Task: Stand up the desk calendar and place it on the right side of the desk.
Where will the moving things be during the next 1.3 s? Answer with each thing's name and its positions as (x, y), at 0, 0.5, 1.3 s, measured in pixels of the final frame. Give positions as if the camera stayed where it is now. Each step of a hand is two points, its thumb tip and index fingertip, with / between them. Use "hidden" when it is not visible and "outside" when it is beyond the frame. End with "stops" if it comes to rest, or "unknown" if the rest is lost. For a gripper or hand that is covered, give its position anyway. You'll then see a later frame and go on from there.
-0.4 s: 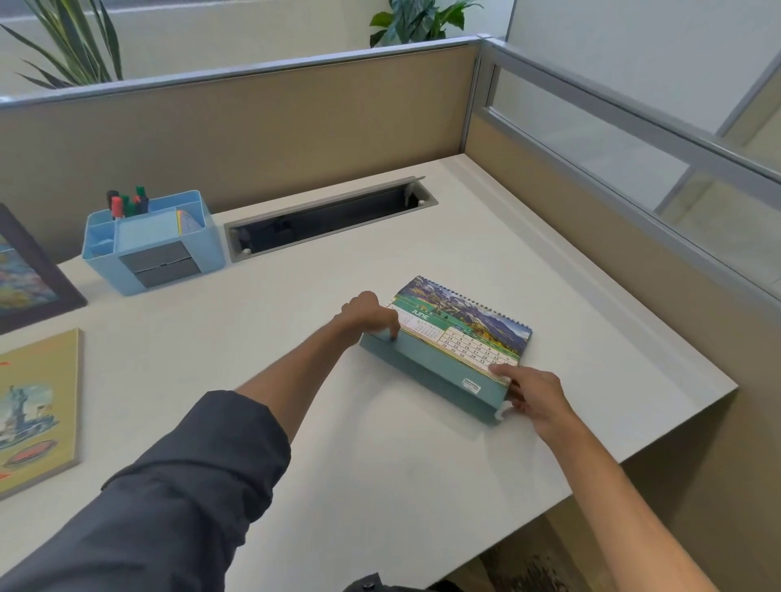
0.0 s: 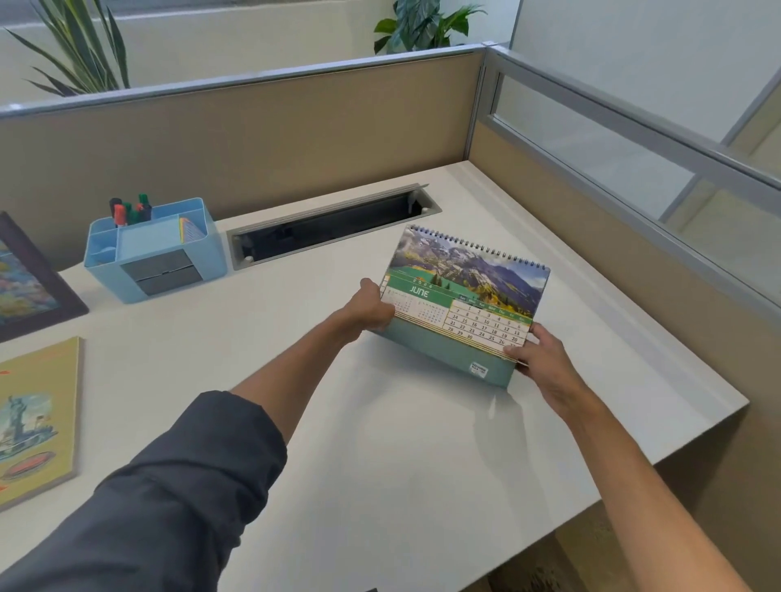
spiral-bound green desk calendar: (461, 304) (452, 280) (452, 242)
left hand: (386, 316)/(375, 294) (376, 310)/(378, 290) (394, 283)/(401, 255)
right hand: (505, 347)/(507, 326) (500, 326)/(493, 299) (490, 292)/(487, 267)

